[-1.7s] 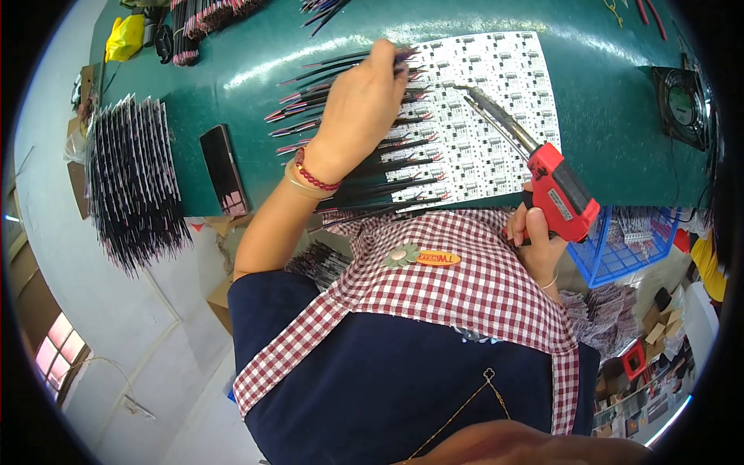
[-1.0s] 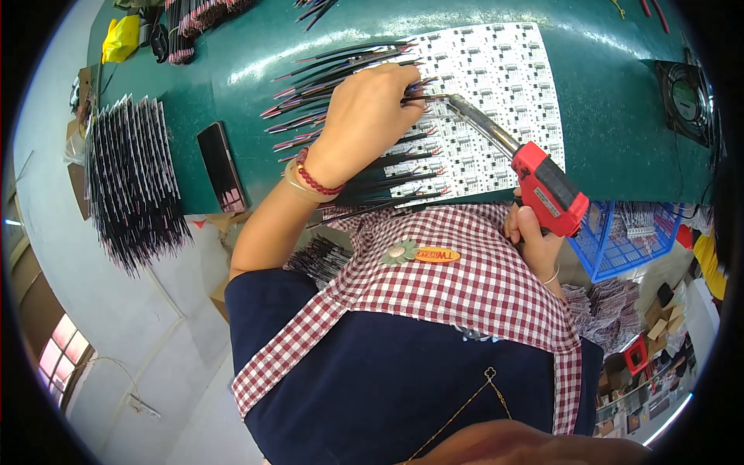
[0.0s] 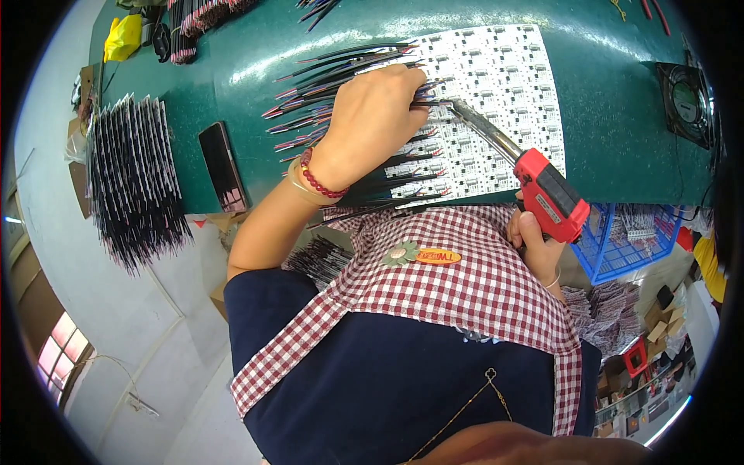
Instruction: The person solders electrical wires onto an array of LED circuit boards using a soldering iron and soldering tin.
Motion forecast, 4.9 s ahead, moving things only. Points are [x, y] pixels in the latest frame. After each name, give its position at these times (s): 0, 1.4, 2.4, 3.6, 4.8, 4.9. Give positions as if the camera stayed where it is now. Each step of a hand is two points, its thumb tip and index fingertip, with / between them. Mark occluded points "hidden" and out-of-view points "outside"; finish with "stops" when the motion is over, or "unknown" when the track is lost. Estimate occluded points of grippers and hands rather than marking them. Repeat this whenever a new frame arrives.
red soldering gun: [536, 178] [531, 178] [565, 183] [536, 194] [539, 198] [553, 202]
small bunch of black wires: [380, 103] [383, 106] [310, 94] [392, 124] [397, 132] [398, 132]
left hand: [416, 106]/[413, 91] [416, 105]/[411, 93] [321, 88]/[317, 87] [429, 120]/[417, 110] [428, 127]/[423, 117] [428, 127]/[424, 117]
right hand: [521, 211]/[520, 192] [515, 213]/[513, 213] [545, 214]/[540, 187] [516, 227]/[518, 214] [520, 234]/[521, 216] [530, 235]/[531, 209]

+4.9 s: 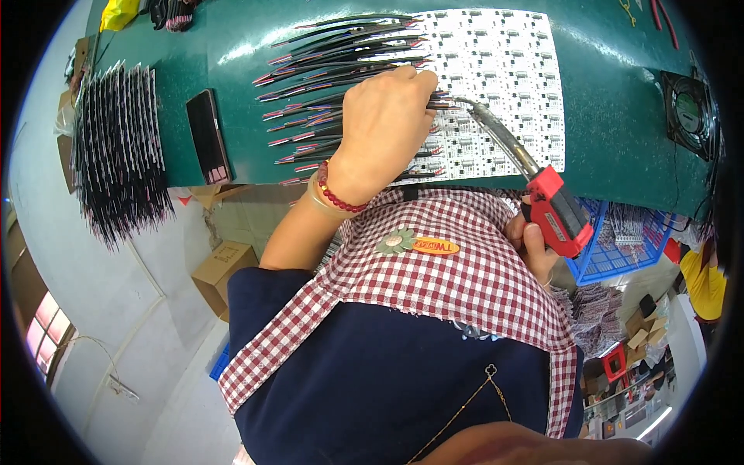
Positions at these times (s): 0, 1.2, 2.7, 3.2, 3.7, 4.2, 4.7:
red soldering gun: [549, 194] [553, 208] [541, 203] [532, 206] [533, 204] [572, 191] [554, 159]
white LED circuit board panel: [471, 94] [471, 94] [471, 94] [471, 94] [471, 94] [471, 94] [471, 76]
small bunch of black wires: [393, 108] [398, 114] [390, 120] [391, 122] [393, 125] [396, 120] [390, 105]
left hand: [425, 106]/[421, 95] [416, 112]/[405, 104] [425, 116]/[413, 112] [426, 119]/[416, 109] [428, 120]/[418, 114] [413, 125]/[402, 114] [402, 106]/[394, 97]
right hand: [523, 226]/[525, 199] [533, 237]/[531, 211] [518, 235]/[518, 222] [513, 238]/[512, 228] [512, 238]/[513, 226] [549, 224]/[540, 186] [529, 190]/[525, 161]

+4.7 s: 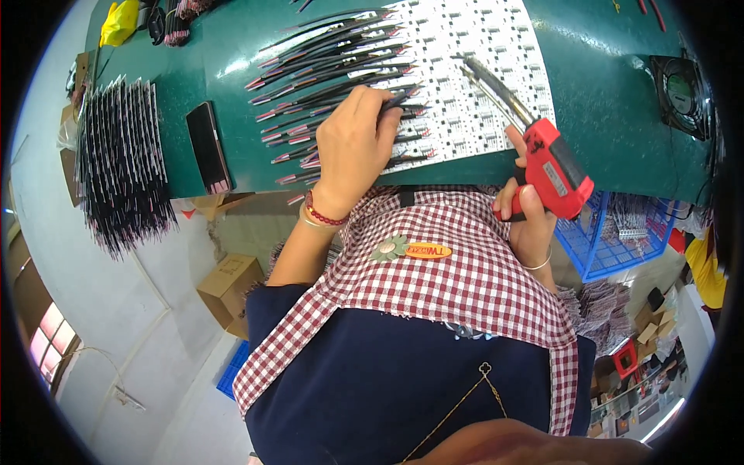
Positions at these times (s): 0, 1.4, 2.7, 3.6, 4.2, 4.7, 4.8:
red soldering gun: [548, 151] [527, 188] [528, 189] [552, 198] [531, 201] stops
small bunch of black wires: [381, 108] [399, 106] [404, 108] [367, 78] [404, 127] stops
left hand: [393, 109]/[385, 100] [411, 113]/[393, 110] [410, 117]/[401, 109] [384, 84]/[374, 81] [414, 131]/[402, 128] stops
right hand: [524, 183]/[519, 155] [508, 225]/[509, 214] [512, 225]/[512, 215] [535, 229]/[531, 205] [517, 236]/[516, 225] stops

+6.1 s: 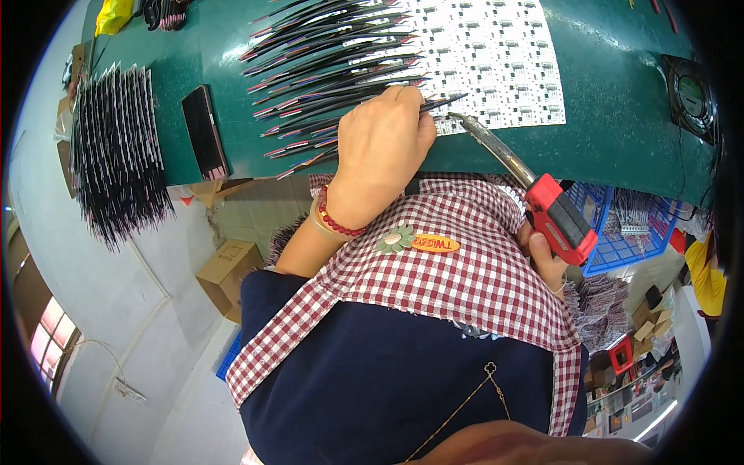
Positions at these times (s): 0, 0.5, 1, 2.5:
red soldering gun: [548, 201] [538, 199] [533, 205] [538, 202]

